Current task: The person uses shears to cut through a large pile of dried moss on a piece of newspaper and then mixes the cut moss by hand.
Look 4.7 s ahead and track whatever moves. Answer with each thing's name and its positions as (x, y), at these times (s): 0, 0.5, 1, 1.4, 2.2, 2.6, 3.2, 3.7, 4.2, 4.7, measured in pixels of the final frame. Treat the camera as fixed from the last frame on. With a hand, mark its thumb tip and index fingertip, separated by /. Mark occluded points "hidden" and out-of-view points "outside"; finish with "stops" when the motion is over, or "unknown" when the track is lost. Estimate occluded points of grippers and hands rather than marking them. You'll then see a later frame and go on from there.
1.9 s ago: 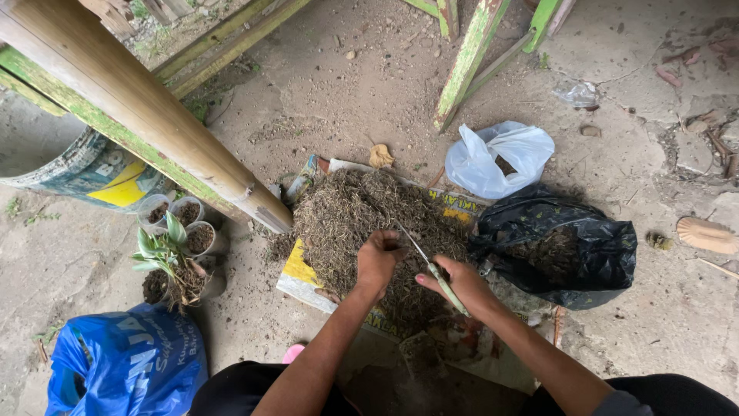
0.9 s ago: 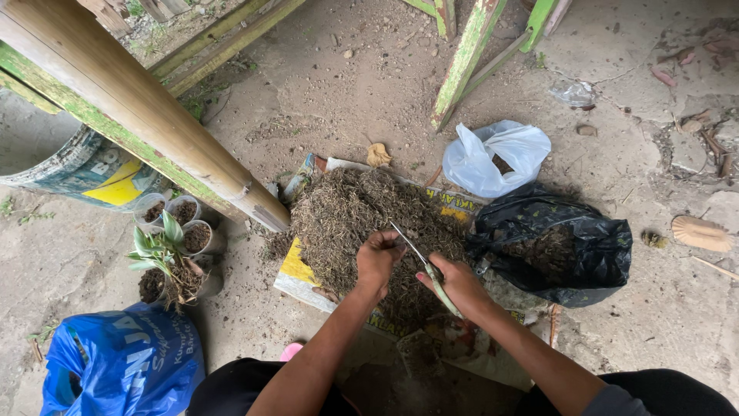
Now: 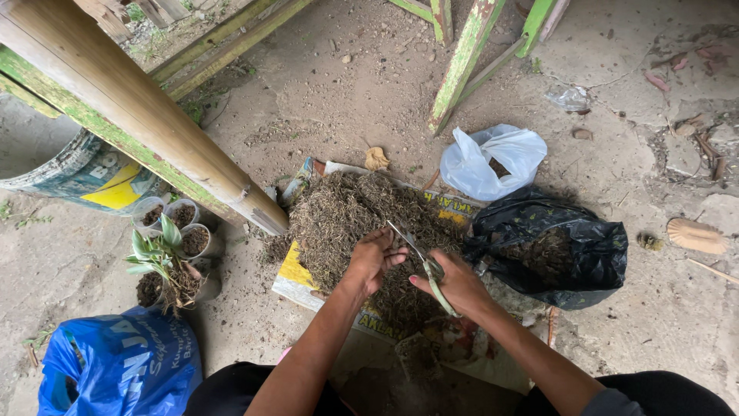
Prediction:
left hand: (388, 234)/(398, 231) (393, 239)/(398, 234) (395, 244)/(401, 240) (389, 245)/(395, 240) (388, 249)/(395, 243) (388, 252)/(395, 244) (389, 252)/(395, 247) (392, 241)/(395, 232) stops
right hand: (411, 281)/(430, 264) (416, 278)/(430, 281) (411, 280)/(431, 275) (407, 288)/(426, 278) (404, 291)/(423, 275) (410, 282)/(425, 282) (414, 287)/(427, 287) (403, 288)/(425, 283) (406, 278)/(424, 285) (403, 286)/(421, 278)

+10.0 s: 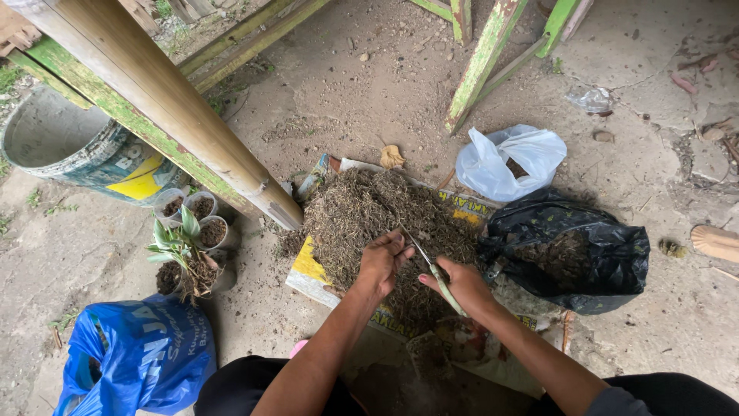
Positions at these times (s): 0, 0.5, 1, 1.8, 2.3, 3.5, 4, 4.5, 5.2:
right hand: (420, 279)/(434, 280) (419, 282)/(433, 282) (422, 280)/(445, 260) (423, 284)/(436, 259) (426, 283)/(445, 243) (434, 279)/(436, 279) (423, 289)/(440, 276) (419, 289)/(435, 281) (425, 289)/(433, 287)

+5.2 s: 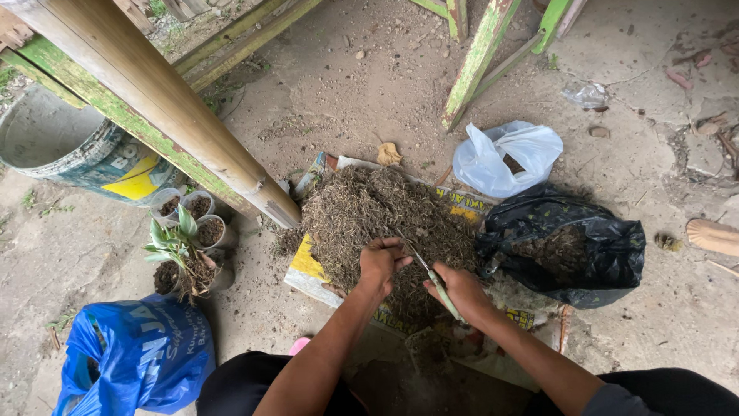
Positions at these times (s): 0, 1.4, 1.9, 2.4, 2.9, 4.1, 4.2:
right hand: (424, 287)/(431, 285) (411, 295)/(431, 286) (421, 285)/(436, 286) (419, 293)/(438, 266) (423, 282)/(438, 283) (409, 290)/(425, 284) (411, 289)/(429, 288)

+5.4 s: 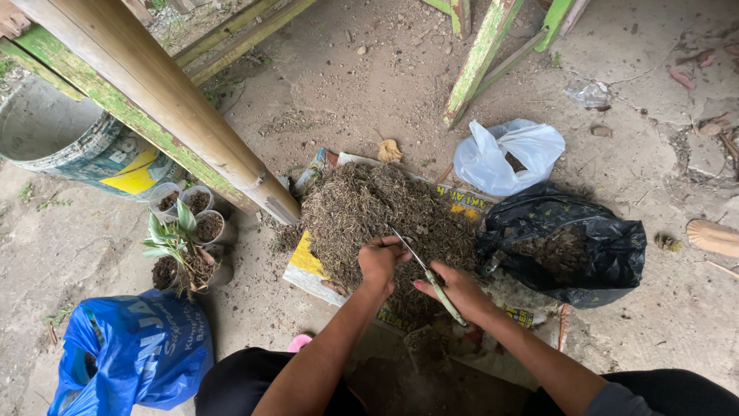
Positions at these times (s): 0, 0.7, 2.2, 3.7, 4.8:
left hand: (397, 245)/(400, 239) (397, 247)/(398, 240) (393, 232)/(395, 224) (404, 241)/(404, 234) (396, 251)/(398, 247)
right hand: (416, 285)/(432, 288) (410, 290)/(425, 291) (445, 260)/(458, 257) (418, 284)/(431, 282) (406, 285)/(418, 284)

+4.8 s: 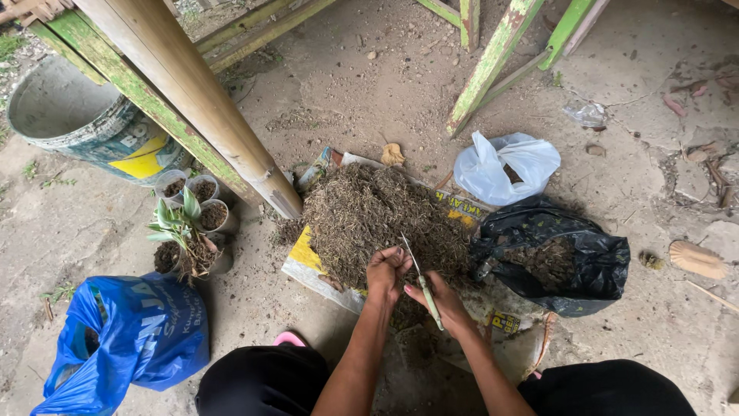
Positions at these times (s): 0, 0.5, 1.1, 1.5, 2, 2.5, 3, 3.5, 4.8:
left hand: (396, 252)/(398, 249) (400, 255)/(401, 253) (394, 262)/(395, 259) (395, 261)/(397, 258) (395, 258)/(397, 255) (393, 258)/(395, 254) (395, 258)/(395, 257) (397, 257)/(398, 254) (419, 254)/(419, 253)
right hand: (406, 287)/(416, 286) (409, 290)/(421, 284) (402, 297)/(419, 299) (401, 293)/(416, 292) (399, 291)/(412, 289) (400, 294)/(412, 296) (400, 291)/(413, 299) (402, 291)/(414, 296) (426, 288)/(438, 298)

